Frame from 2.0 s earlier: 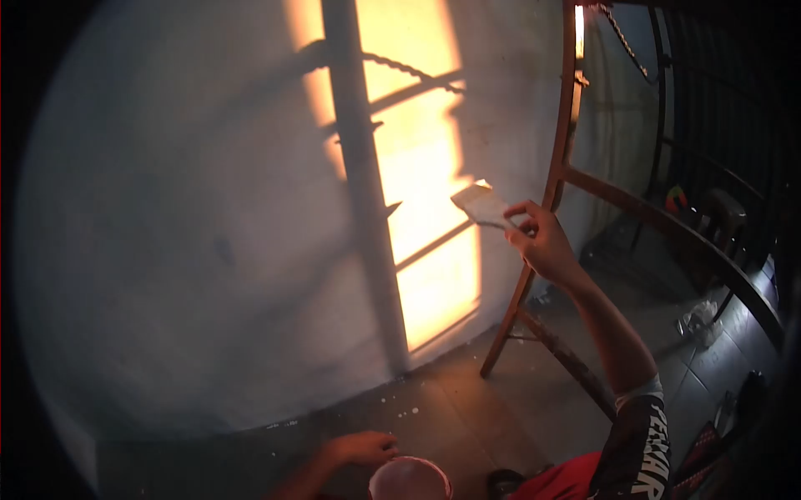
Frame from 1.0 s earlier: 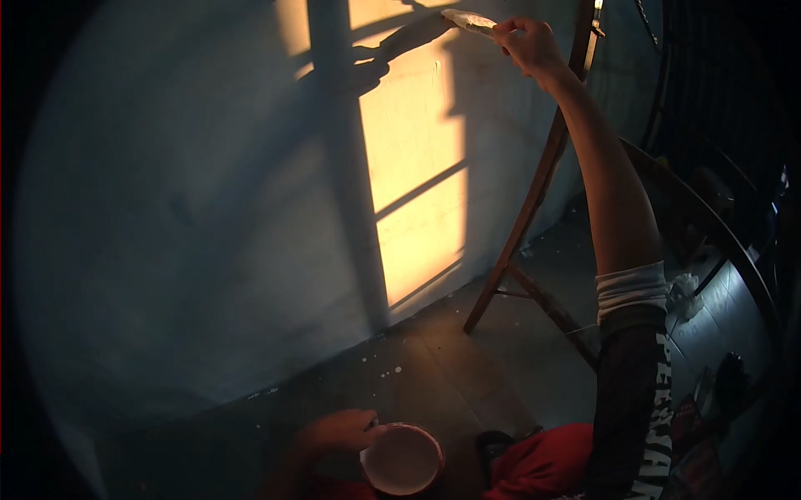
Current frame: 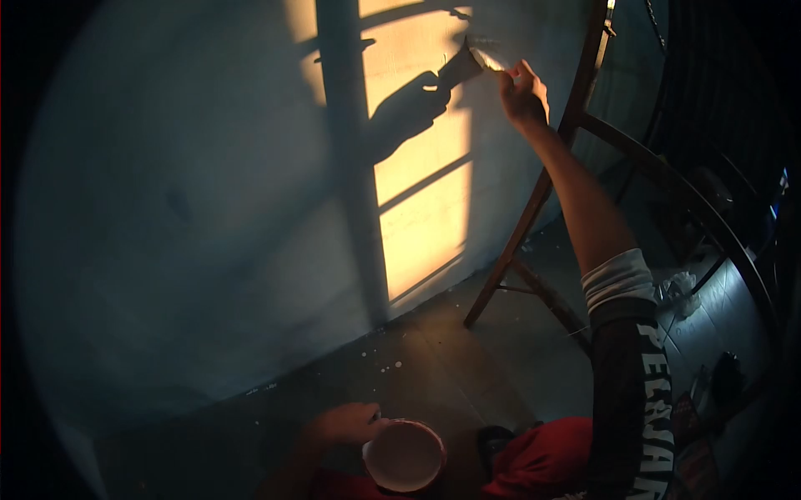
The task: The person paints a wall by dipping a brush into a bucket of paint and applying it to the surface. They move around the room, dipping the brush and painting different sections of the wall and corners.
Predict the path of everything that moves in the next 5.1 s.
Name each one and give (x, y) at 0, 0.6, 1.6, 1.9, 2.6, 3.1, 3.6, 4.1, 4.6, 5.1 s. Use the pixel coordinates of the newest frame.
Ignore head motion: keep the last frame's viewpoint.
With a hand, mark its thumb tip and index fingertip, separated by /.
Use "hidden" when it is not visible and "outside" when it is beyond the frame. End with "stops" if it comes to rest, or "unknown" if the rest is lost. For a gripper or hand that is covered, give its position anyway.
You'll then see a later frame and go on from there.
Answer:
white flat paintbrush: (493, 62) (470, 122) (440, 35) (461, 109) (502, 15) (451, 185) (406, 383) (414, 328) (412, 325) (407, 341)
white paint bucket with red rim: (404, 455) (404, 455) (404, 455) (404, 455) (404, 455) (404, 455) (404, 455) (408, 466) (402, 479) (367, 474)
left hand: (389, 420)/(376, 419) (394, 423)/(379, 419) (388, 421)/(376, 417) (385, 421)/(373, 416) (386, 421)/(373, 416) (374, 410)/(367, 410) (373, 427)/(376, 442) (404, 428)/(401, 426) (412, 454)/(420, 440) (393, 485)/(390, 476)
right hand: (504, 71)/(511, 75) (494, 111)/(506, 115) (458, 46)/(462, 47) (473, 123)/(480, 121) (523, 20)/(528, 28) (466, 200)/(468, 204) (431, 378)/(430, 375) (441, 339)/(435, 332) (437, 339)/(434, 330) (429, 359)/(429, 348)

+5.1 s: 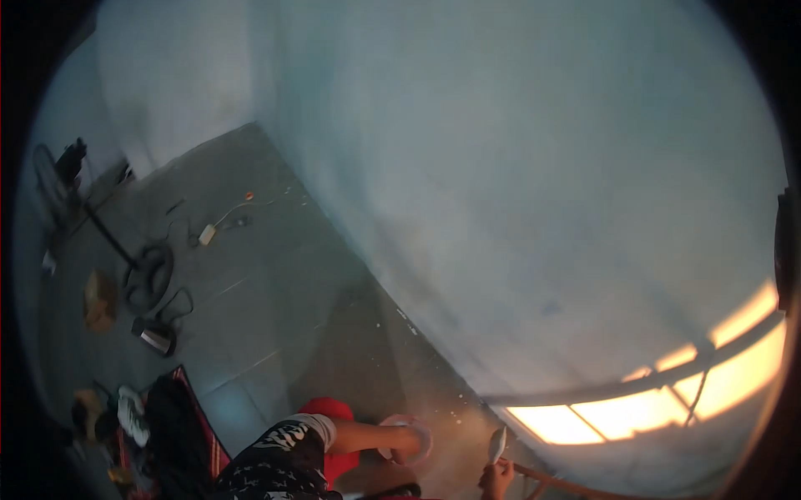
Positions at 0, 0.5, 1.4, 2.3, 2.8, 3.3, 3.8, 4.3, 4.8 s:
white flat paintbrush: (498, 446) (550, 470) (442, 283) (366, 199) (283, 115) (276, 119) (274, 95) (238, 80) (221, 72)
white paint bucket with red rim: (405, 441) (285, 392) (118, 436) (147, 389) (110, 271) (133, 182) (139, 179) (139, 164) (134, 132)
left hand: (398, 454)/(400, 449) (293, 394)/(296, 375) (109, 436)/(117, 445) (154, 369)/(158, 374) (109, 277)/(108, 282) (123, 180)/(121, 190) (137, 174)/(135, 179) (137, 159)/(136, 165) (131, 126)/(130, 131)
right hand: (490, 460)/(496, 458) (544, 490)/(551, 485) (439, 291)/(453, 293) (369, 207)/(378, 203) (278, 118)/(288, 117) (276, 117)/(284, 117) (273, 94)/(277, 95) (237, 77)/(240, 77) (220, 70)/(225, 69)

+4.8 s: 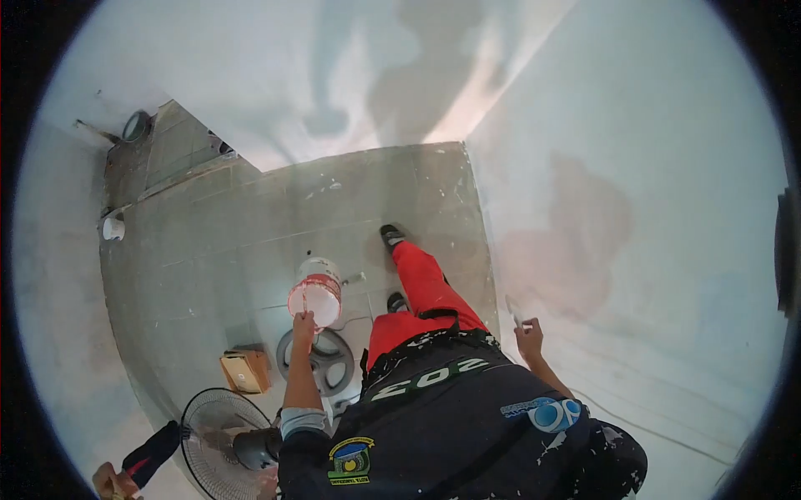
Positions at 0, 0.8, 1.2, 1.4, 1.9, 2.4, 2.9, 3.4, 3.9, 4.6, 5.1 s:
white flat paintbrush: (516, 314) (431, 157) (449, 187) (460, 217) (488, 228) (460, 206) (461, 246) (473, 248) (416, 180) (400, 187) (397, 187)
white paint bucket with red rim: (315, 297) (305, 342) (275, 280) (267, 256) (314, 212) (380, 193) (396, 189) stops
left hand: (312, 306)/(312, 312) (291, 325)/(297, 330) (266, 266)/(266, 270) (263, 241)/(261, 246) (311, 191)/(306, 196) (389, 186)/(385, 184) (404, 224)/(401, 223) (392, 257)/(383, 266) (379, 222)/(375, 223) (392, 212)/(390, 212) (384, 218)/(382, 214)
right hand: (517, 325)/(524, 320) (435, 169)/(443, 164) (449, 199)/(461, 196) (457, 227)/(470, 225) (488, 236)/(497, 234) (456, 213)/(459, 215) (457, 251)/(465, 249) (467, 252)/(469, 256) (427, 185)/(429, 180) (407, 192)/(406, 191) (403, 192)/(403, 192)

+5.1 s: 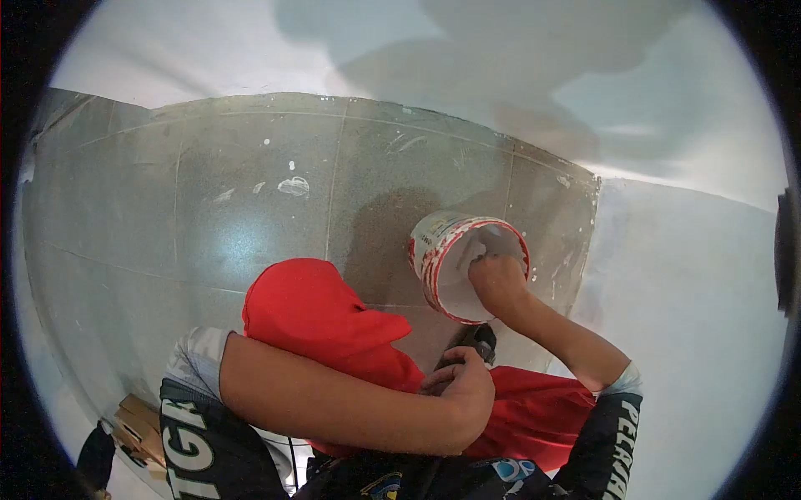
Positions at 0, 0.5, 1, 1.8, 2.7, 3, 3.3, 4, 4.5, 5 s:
white flat paintbrush: (474, 254) (486, 278) (519, 295) (535, 277) (611, 178) (658, 177) (613, 184) (619, 177) (711, 196) (609, 187)
left hand: (429, 415)/(425, 395) (412, 398)/(404, 393) (436, 398)/(439, 388) (441, 369)/(451, 356) (453, 358)/(438, 338) stops
right hand: (485, 277)/(485, 275) (519, 297)/(523, 285) (542, 310)/(551, 292) (551, 297)/(560, 284) (607, 201)/(603, 204) (644, 202)/(637, 207) (610, 204)/(608, 208) (615, 197)/(613, 200) (697, 217)/(688, 220) (608, 197)/(607, 209)

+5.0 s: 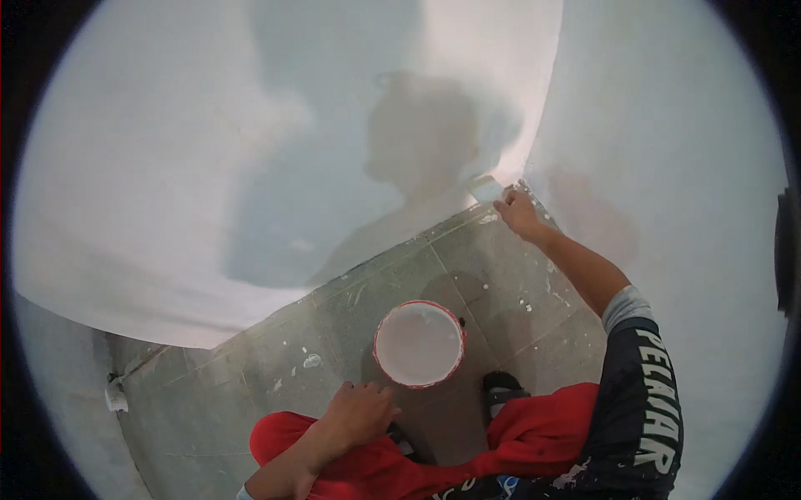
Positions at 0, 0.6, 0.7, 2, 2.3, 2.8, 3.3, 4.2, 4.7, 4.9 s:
white flat paintbrush: (488, 191) (481, 135) (483, 186) (483, 87) (454, 180) (454, 132) (444, 226) (416, 353) (405, 349) (405, 349)
left hand: (398, 410)/(381, 399) (403, 406)/(389, 389) (401, 410)/(386, 394) (401, 411)/(389, 396) (399, 408)/(389, 394) (397, 416)/(385, 402) (394, 417)/(381, 402) (394, 428)/(381, 416) stops
right hand: (495, 199)/(507, 205) (492, 153)/(502, 164) (493, 186)/(504, 196) (495, 109)/(497, 127) (461, 196)/(468, 203) (462, 154)/(469, 177) (455, 227)/(466, 240) (432, 347)/(428, 342) (422, 343)/(422, 340) (424, 344)/(424, 341)

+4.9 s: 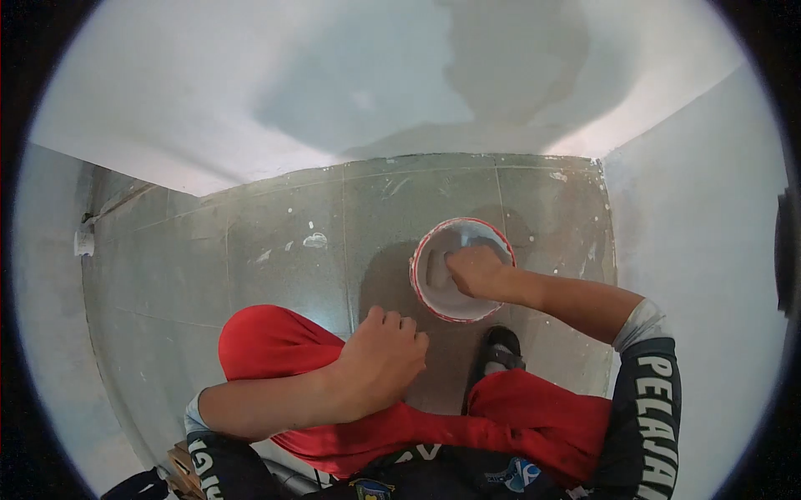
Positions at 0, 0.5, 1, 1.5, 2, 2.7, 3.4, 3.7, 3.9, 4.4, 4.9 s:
white flat paintbrush: (439, 269) (458, 266) (507, 269) (514, 246) (521, 225) (538, 151) (538, 142) (558, 115) (591, 80) (562, 114) (531, 151)
left hand: (417, 365)/(407, 344) (419, 366)/(409, 345) (427, 361)/(417, 339) (430, 358)/(420, 335) (429, 363)/(419, 341) (348, 404)/(328, 395) (342, 388)/(327, 384) (348, 389)/(332, 385) stops
right hand: (463, 273)/(463, 269) (482, 274)/(487, 268) (539, 256)/(555, 278) (544, 244)/(538, 272) (554, 234)/(542, 263) (535, 169)/(538, 184) (533, 156)/(541, 173) (553, 131)/(561, 151) (586, 98)/(594, 126) (559, 138)/(559, 162) (527, 167)/(532, 181)

